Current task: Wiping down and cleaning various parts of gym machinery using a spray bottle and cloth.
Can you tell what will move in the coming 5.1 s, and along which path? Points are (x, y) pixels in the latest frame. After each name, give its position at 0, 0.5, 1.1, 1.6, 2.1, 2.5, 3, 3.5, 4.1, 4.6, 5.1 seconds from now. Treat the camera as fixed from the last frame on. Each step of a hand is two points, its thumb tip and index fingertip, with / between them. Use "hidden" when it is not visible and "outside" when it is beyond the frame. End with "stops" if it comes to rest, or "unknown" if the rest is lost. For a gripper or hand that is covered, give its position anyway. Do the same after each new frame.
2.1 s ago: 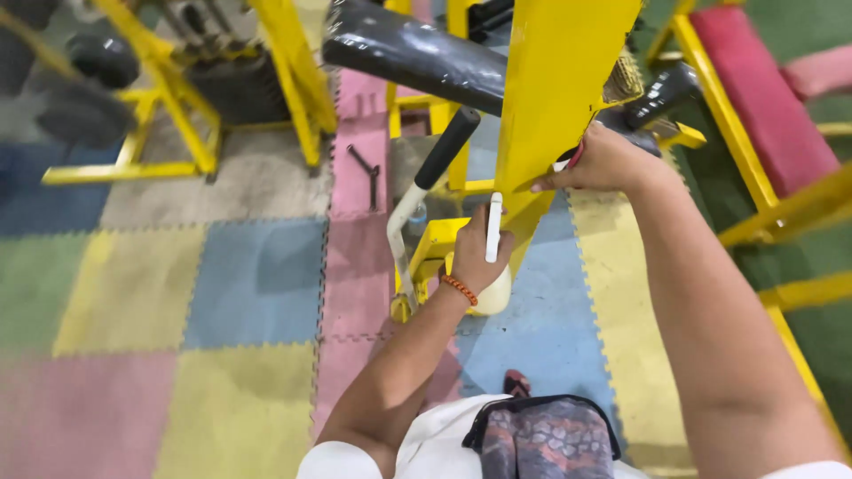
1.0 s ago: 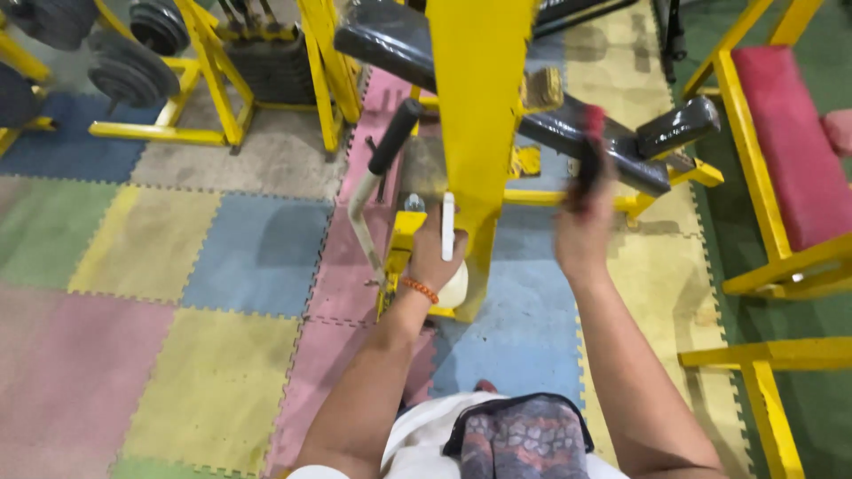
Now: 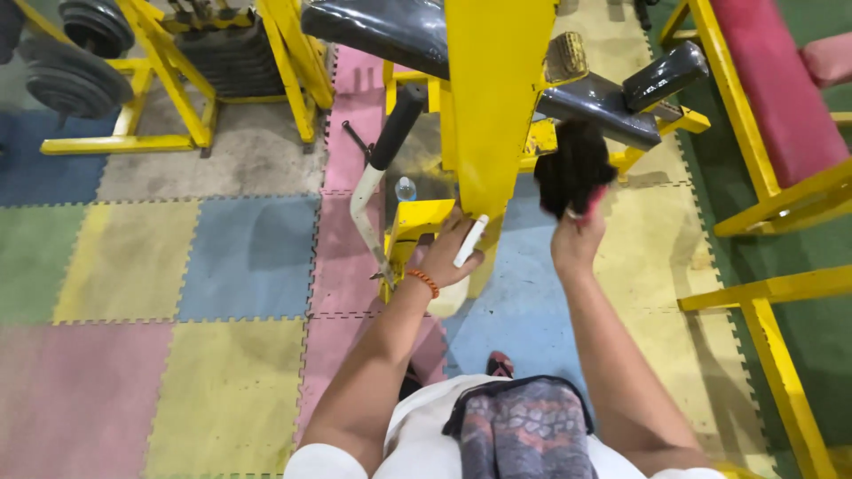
white spray bottle: (459, 266) (451, 257) (460, 254) (461, 262) (465, 267) (449, 264) (452, 250) (441, 231) (440, 240) (449, 233) (454, 228)
red and black cloth: (575, 169) (522, 189) (514, 220) (501, 250) (516, 228) (508, 211) (509, 199) (583, 82) (522, 129) (532, 116) (531, 118)
left hand: (483, 257)/(482, 232) (471, 252)/(464, 226) (477, 249)/(471, 221) (476, 258)/(472, 226) (484, 258)/(478, 220) (474, 256)/(470, 214) (471, 232)/(472, 197) (460, 211)/(456, 167) (462, 214)/(450, 192) (465, 213)/(456, 175) (471, 212)/(459, 184)
right hand: (570, 208)/(563, 195) (553, 159)/(516, 159) (521, 181)/(507, 193) (507, 220)/(492, 232) (537, 194)/(524, 201) (525, 206)/(526, 193) (520, 194)/(522, 185) (523, 137)/(572, 85) (458, 178)/(523, 110) (490, 163)/(522, 144) (456, 141)/(496, 108)

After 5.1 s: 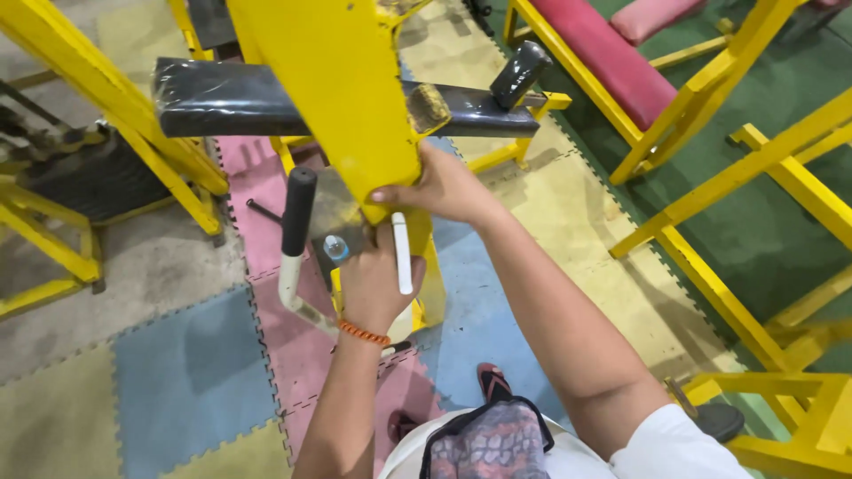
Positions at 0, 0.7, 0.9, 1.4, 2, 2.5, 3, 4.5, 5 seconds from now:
white spray bottle: (402, 282) (405, 289) (405, 286) (410, 291) (438, 296) (445, 286) (430, 287) (462, 253) (460, 267)
red and black cloth: (433, 160) (433, 164) (435, 168) (440, 179) (453, 139) (418, 152) (403, 155) (407, 208) (400, 191)
left hand: (412, 261)/(391, 240) (418, 266)/(385, 227) (412, 263)/(385, 232) (414, 263)/(389, 238) (440, 265)/(417, 241) (439, 249)/(414, 225) (431, 251)/(403, 229) (440, 225)/(418, 227) (444, 234)/(421, 231)
right hand: (374, 207)/(399, 162) (383, 221)/(432, 175) (368, 214)/(401, 164) (423, 212)/(440, 189) (468, 157)/(460, 138) (415, 122)/(409, 143) (378, 146)/(374, 153) (414, 219)/(399, 215) (392, 192)/(373, 187)

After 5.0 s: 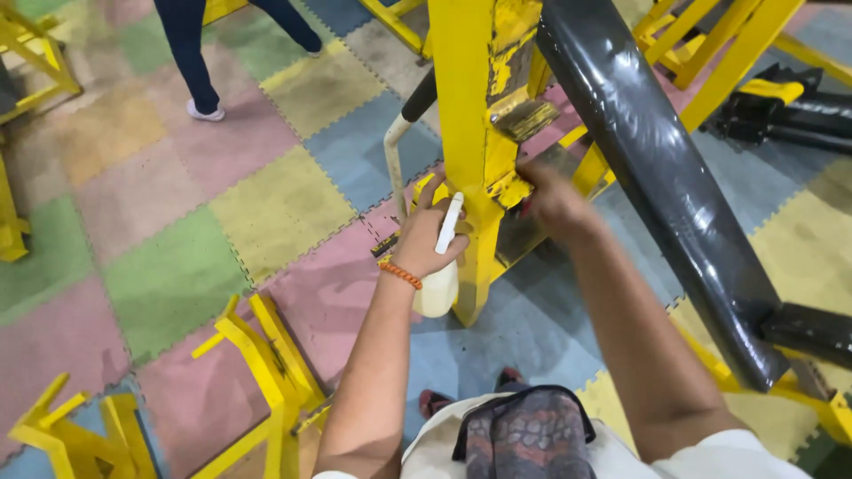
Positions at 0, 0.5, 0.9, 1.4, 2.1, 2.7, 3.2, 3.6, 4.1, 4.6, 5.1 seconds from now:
white spray bottle: (438, 263) (445, 262) (483, 266) (579, 264) (548, 258) (544, 257) (543, 252) (539, 254) (540, 254) (537, 254) (544, 254)
red and black cloth: (527, 202) (525, 160) (502, 226) (518, 130) (536, 155) (527, 170) (609, 26) (494, 115) (497, 119) (496, 117) (547, 103)
left hand: (463, 236)/(462, 216) (467, 234)/(466, 216) (487, 237)/(469, 202) (580, 230)/(570, 210) (561, 229)/(549, 204) (566, 233)/(548, 212) (566, 231)/(554, 202) (558, 234)/(546, 200) (559, 238)/(546, 192) (553, 237)/(543, 198) (564, 231)/(549, 204)
right hand: (520, 193)/(520, 175) (520, 139)/(519, 155) (498, 208)/(493, 215) (540, 124)/(517, 134) (540, 136)/(534, 156) (550, 170)/(536, 177) (613, 83)/(598, 55) (495, 136)/(495, 118) (508, 137)/(520, 126) (537, 130)/(540, 129) (550, 113)/(553, 109)

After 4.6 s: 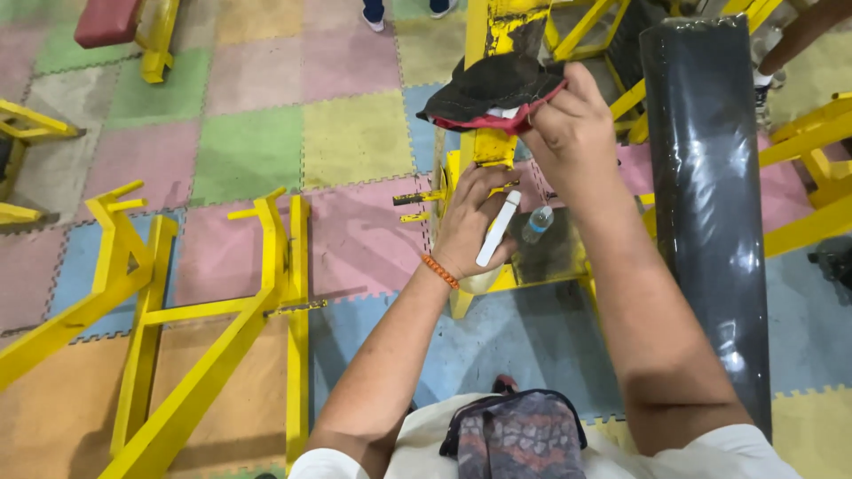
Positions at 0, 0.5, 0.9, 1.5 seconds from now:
white spray bottle: (490, 247) (493, 249) (503, 249) (511, 252)
red and black cloth: (493, 96) (550, 106) (563, 155) (584, 156)
left hand: (514, 241)/(519, 200) (521, 238)/(521, 207) (533, 251)/(524, 213) (535, 253)/(531, 213)
right hand: (528, 126)/(526, 124) (550, 117)/(553, 114) (567, 182)/(583, 191) (576, 157)/(584, 153)

